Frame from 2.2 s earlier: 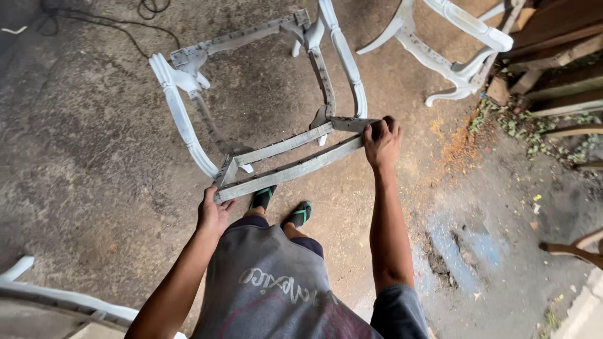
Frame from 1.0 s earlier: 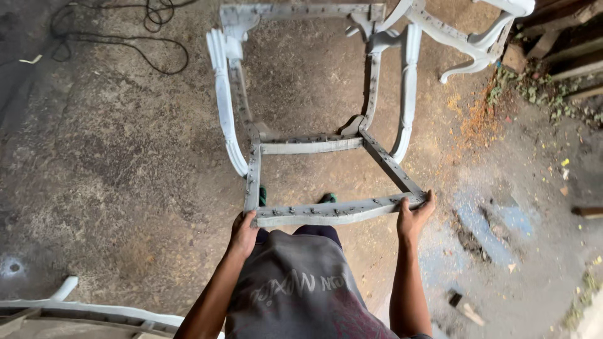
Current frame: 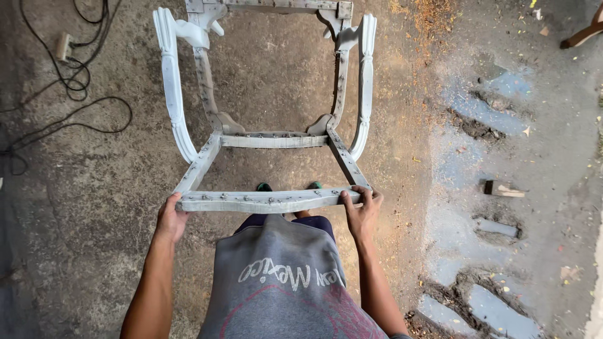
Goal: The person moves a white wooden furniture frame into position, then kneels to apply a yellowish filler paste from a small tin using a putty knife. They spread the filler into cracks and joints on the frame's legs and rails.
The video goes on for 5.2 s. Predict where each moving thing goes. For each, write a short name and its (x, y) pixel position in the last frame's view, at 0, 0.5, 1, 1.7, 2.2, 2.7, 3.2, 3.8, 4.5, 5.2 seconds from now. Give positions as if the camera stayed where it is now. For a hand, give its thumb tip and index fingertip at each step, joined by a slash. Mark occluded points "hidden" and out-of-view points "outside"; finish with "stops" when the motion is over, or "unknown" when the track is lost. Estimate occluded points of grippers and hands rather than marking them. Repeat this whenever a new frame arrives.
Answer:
white wooden armchair frame: (271, 111) (280, 104) (315, 80) (351, 62) (357, 57) (370, 35) (378, 27) (347, 27) (330, 122) (330, 122)
left hand: (177, 187)/(189, 182) (186, 177)/(195, 173) (210, 85)/(219, 91) outside outside outside outside outside outside (290, 31)/(288, 38)
right hand: (343, 194)/(355, 189) (352, 193)/(363, 187) (342, 186)/(357, 183) (322, 156)/(344, 159) (337, 144)/(359, 147) (337, 103)/(357, 113) (342, 79)/(361, 90) (285, 81)/(306, 92) (266, 117)/(288, 140) (235, 178)/(240, 195)

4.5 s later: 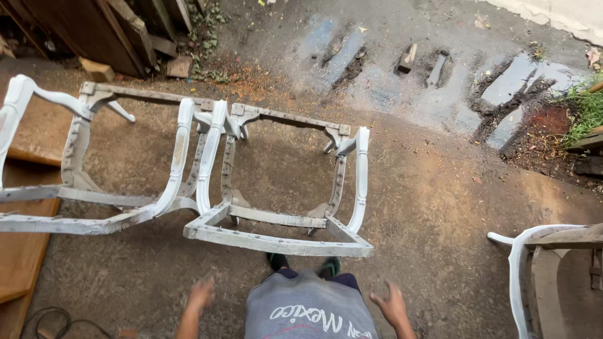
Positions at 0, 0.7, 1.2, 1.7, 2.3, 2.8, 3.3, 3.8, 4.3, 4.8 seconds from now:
small yellow filler tin: hidden outside outside outside outside outside outside outside (586, 287) outside
black-handled knife: hidden hidden outside outside outside outside outside outside (600, 320) outside
left hand: (212, 260)/(209, 266) (303, 253)/(304, 254) (380, 275)/(370, 270) (493, 293)/(482, 287) outside outside outside (602, 319)/outside (564, 302)/(583, 274) outside
right hand: (367, 289)/(385, 271) (418, 332)/(427, 328) outside outside outside outside outside outside outside outside

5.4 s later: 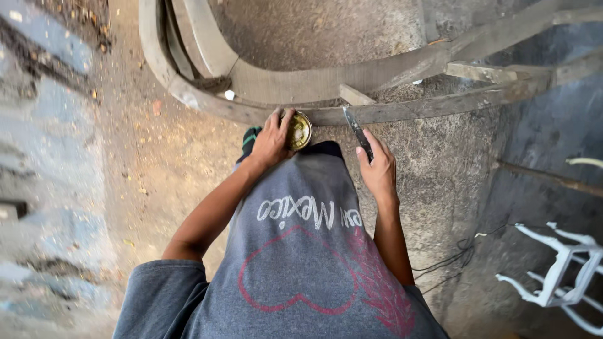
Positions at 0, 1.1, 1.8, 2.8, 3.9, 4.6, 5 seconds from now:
small yellow filler tin: (297, 132) (321, 113) (321, 113) hidden hidden hidden hidden
black-handled knife: (358, 133) (311, 99) (282, 77) hidden hidden hidden hidden
left hand: (293, 154)/(290, 107) (261, 136)/(266, 105) (250, 162)/(242, 144) (461, 223)/(461, 213) (560, 280)/(554, 271) outside outside
right hand: (358, 149)/(366, 131) (324, 118)/(331, 104) (380, 208)/(392, 208) (413, 312)/(405, 309) outside outside outside

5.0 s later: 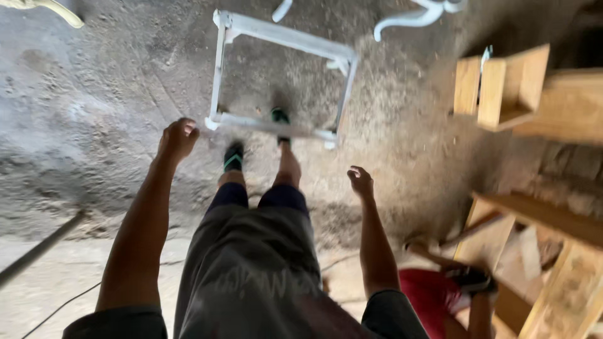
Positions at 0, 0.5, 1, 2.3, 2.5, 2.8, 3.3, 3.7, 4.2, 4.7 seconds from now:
white rectangular stool frame with carved legs: (281, 80) (277, 88) (274, 106) (240, 188) (215, 233) outside outside outside outside outside
right hand: (337, 145)/(344, 137) (298, 68)/(319, 62) (301, 102)/(304, 94) (293, 117)/(274, 100) (248, 146)/(227, 136) (191, 273)/(168, 275) outside outside outside outside

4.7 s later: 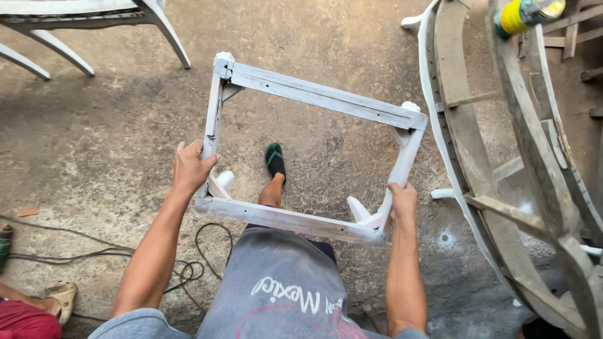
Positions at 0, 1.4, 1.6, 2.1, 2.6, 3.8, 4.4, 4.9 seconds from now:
small yellow filler tin: (523, 15) (523, 15) (523, 15) (523, 15) (522, 12) outside outside outside
black-handled knife: hidden (558, 3) (558, 3) (558, 3) outside outside outside outside
white rectangular stool frame with carved legs: (309, 153) (272, 127) stops
left hand: (218, 150)/(208, 149) (309, 163)/(296, 148) (333, 177)/(320, 159) (344, 173)/(328, 160) (327, 110)/(304, 102) outside outside outside
right hand: (386, 175)/(388, 170) (372, 178)/(375, 169) (429, 177)/(429, 169) (513, 105)/(510, 95) outside outside outside outside

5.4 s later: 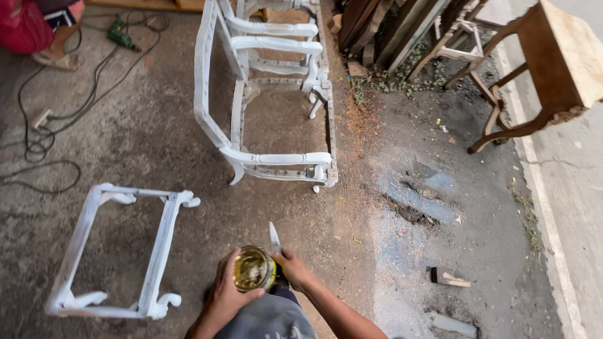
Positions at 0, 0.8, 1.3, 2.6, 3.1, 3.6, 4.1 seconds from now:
small yellow filler tin: (255, 270) (220, 307) (210, 332) (192, 275) (189, 277) (196, 274) (200, 274)
black-handled knife: (277, 249) (237, 273) (220, 301) (185, 273) (188, 268) (197, 268) (201, 260)
left hand: (262, 292)/(237, 248) (218, 338)/(175, 312) outside/(170, 335) (188, 272)/(169, 274) (197, 279)/(169, 274) (197, 282)/(172, 281) (202, 283)/(180, 283)
right hand: (272, 250)/(266, 251) (230, 280)/(230, 287) (214, 310)/(218, 316) (173, 281)/(175, 271) (190, 270)/(186, 267) (199, 264)/(193, 269) (205, 256)/(201, 257)

